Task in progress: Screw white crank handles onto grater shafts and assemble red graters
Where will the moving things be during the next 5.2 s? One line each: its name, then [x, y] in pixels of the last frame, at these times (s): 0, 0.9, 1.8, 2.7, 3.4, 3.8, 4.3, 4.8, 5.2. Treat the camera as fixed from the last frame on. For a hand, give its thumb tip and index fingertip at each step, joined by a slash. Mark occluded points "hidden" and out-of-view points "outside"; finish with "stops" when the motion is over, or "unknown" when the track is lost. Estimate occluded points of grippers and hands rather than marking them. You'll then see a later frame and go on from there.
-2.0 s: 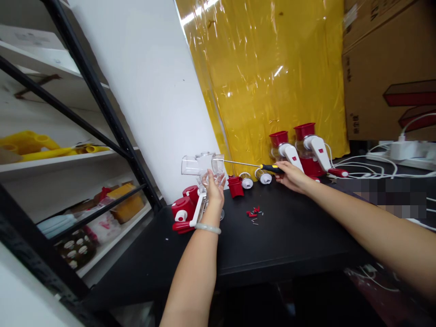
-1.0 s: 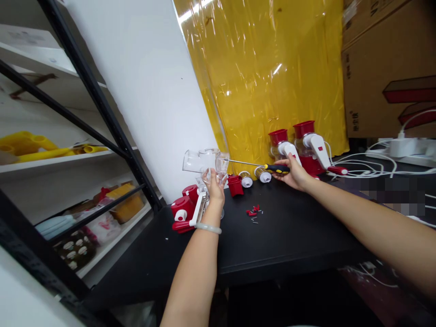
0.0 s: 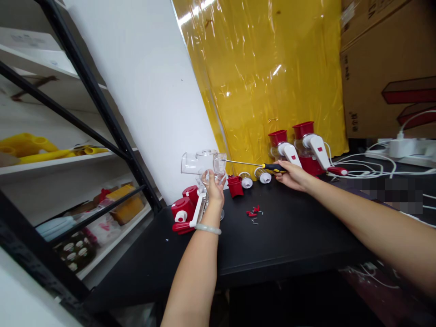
clear plastic grater housing: [204, 164] [203, 165] [204, 164] [205, 164] [203, 164] [206, 163] [235, 166] stops
black and yellow screwdriver: [268, 166] [267, 167] [269, 166] [269, 169] [266, 171] [272, 169] [274, 160] [274, 161] [272, 163]
left hand: [210, 167]/[208, 171] [210, 167]/[208, 172] [211, 167]/[208, 172] [213, 167]/[209, 172] [209, 167]/[207, 172] [212, 167]/[204, 171] [244, 179]/[227, 173] [243, 176]/[226, 172] [240, 174]/[226, 174]
right hand: [275, 162]/[277, 164] [276, 166]/[277, 162] [279, 158]/[278, 162] [279, 157]/[277, 168] [271, 174]/[269, 168] [275, 172]/[274, 167] [276, 159]/[277, 164] stops

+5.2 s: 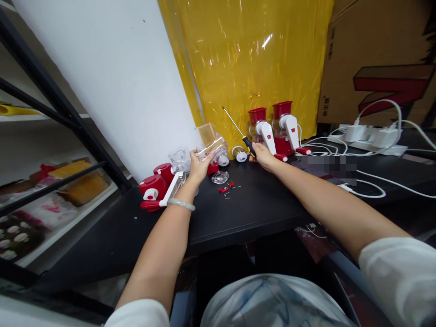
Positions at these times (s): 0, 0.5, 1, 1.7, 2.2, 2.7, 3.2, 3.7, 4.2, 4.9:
clear plastic grater housing: [211, 144] [195, 144] [197, 143] [202, 146] [171, 137] [184, 139] [184, 149] [185, 157] [189, 156] [189, 156]
black and yellow screwdriver: [247, 143] [244, 153] [247, 166] hidden hidden hidden hidden [246, 166] stops
clear round base plate: [220, 177] [220, 177] [220, 177] [220, 177] [220, 177] [220, 177] [220, 177] [220, 177] [220, 177] [212, 184]
left hand: [214, 152]/[201, 153] [198, 145]/[197, 153] [203, 151]/[196, 155] [207, 145]/[203, 151] [164, 129]/[172, 141] [180, 157]/[179, 156] [181, 157]/[179, 157] [182, 158]/[180, 157] [184, 187]/[176, 189] [172, 180]/[165, 180]
right hand: [248, 140]/[251, 147] [248, 157]/[245, 153] [252, 167]/[246, 164] [232, 164]/[217, 148] [188, 150]/[178, 124] [179, 142]/[192, 125] [179, 155]/[191, 141] [180, 158]/[196, 148] [206, 170]/[204, 166] [216, 189]/[216, 188]

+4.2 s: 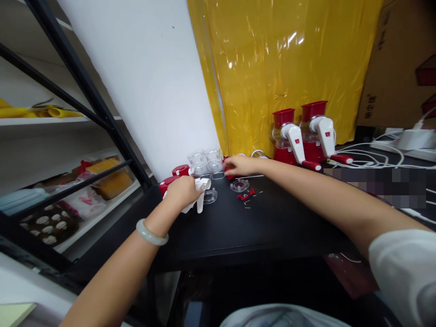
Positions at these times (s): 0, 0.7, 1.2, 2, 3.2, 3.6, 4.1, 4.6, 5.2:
clear round base plate: [239, 185] [232, 189] [230, 190] [225, 185] [211, 179] [208, 179] [208, 181] [207, 186] [209, 191]
pair of white crank handles with red grips: [197, 193] [194, 193] [194, 195] [193, 188] [190, 201] stops
left hand: [203, 190]/[194, 192] [191, 182]/[184, 181] [198, 182]/[186, 179] [191, 203]/[189, 199] [211, 179]/[207, 176] [208, 174]/[205, 169] [208, 174]/[202, 168] [204, 183]/[199, 178] [210, 202]/[207, 183]
right hand: [225, 173]/[223, 170] [235, 195]/[235, 193] [233, 195]/[234, 194] [229, 190]/[229, 189] [211, 169]/[213, 171] [206, 183]/[197, 175] [208, 190]/[201, 175] [211, 194]/[206, 180] [214, 201]/[208, 186]

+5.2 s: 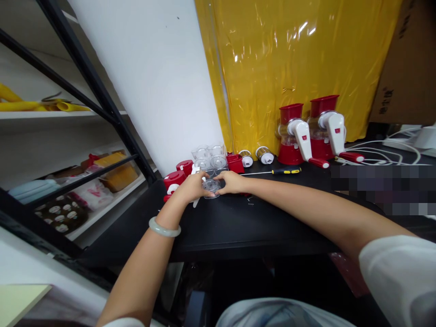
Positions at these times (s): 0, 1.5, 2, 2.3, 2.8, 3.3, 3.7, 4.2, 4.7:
red grater with white crank: [294, 134] [294, 134] [294, 134] [294, 134] [294, 134] [294, 134] [289, 131] [292, 121] [291, 136]
red food pusher: [291, 112] [291, 112] [291, 112] [291, 112] [291, 112] [291, 112] [285, 107] [285, 93] [283, 94]
left hand: [212, 197]/[209, 178] [213, 192]/[207, 178] [213, 191]/[207, 178] [213, 191]/[207, 178] [219, 175]/[210, 168] [228, 169]/[225, 175] [227, 174]/[228, 177] [226, 174]/[226, 180] [229, 171]/[230, 176]
right hand: [216, 195]/[211, 181] [217, 198]/[211, 178] [217, 198]/[211, 177] [217, 197]/[211, 177] [220, 173]/[216, 159] [276, 110]/[276, 101] [286, 118]/[275, 115] [289, 102]/[279, 94] [274, 116]/[274, 110]

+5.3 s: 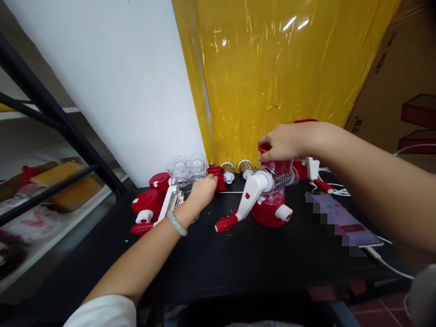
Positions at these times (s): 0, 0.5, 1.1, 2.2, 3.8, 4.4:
red grater with white crank: [271, 184] [266, 187] [276, 150] [269, 154] [272, 145] [275, 176]
red grater with white crank: [306, 163] [306, 163] [306, 163] [303, 150] [299, 132] [299, 132]
red food pusher: [267, 151] [260, 154] [276, 115] [270, 127] [276, 106] [270, 143]
left hand: [211, 185]/[214, 182] [210, 182]/[214, 182] [249, 178]/[247, 162] [274, 171]/[263, 157] [249, 174]/[253, 173] [233, 184]/[239, 176]
right hand: [258, 162]/[261, 156] [251, 164]/[255, 158] [267, 120]/[259, 110] [293, 134]/[305, 117] [258, 122]/[265, 102] [260, 156]/[268, 139]

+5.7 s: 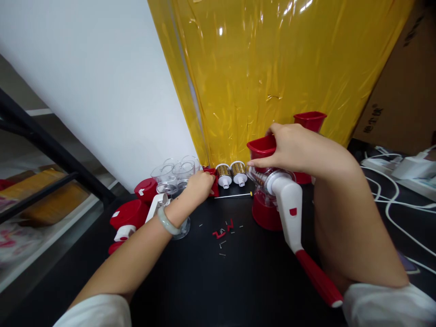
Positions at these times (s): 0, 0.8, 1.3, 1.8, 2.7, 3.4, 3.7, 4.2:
red grater with white crank: [270, 185] [271, 184] [268, 184] [259, 186] [259, 206] [255, 212] [256, 213] [258, 216]
red food pusher: [262, 151] [263, 150] [261, 150] [251, 150] [256, 156] [252, 159] [251, 156] [258, 132]
left hand: [210, 190]/[211, 185] [213, 197]/[219, 176] [212, 198]/[222, 175] [244, 181]/[244, 175] [253, 159]/[244, 144] [248, 161]/[243, 166] [245, 158]/[244, 162] [235, 148]/[251, 123]
right hand: [248, 165]/[263, 146] [250, 165]/[267, 146] [246, 163]/[265, 146] [236, 163]/[253, 147] [244, 167]/[248, 146] [236, 168]/[240, 137] [235, 161]/[240, 132] [232, 134]/[251, 99]

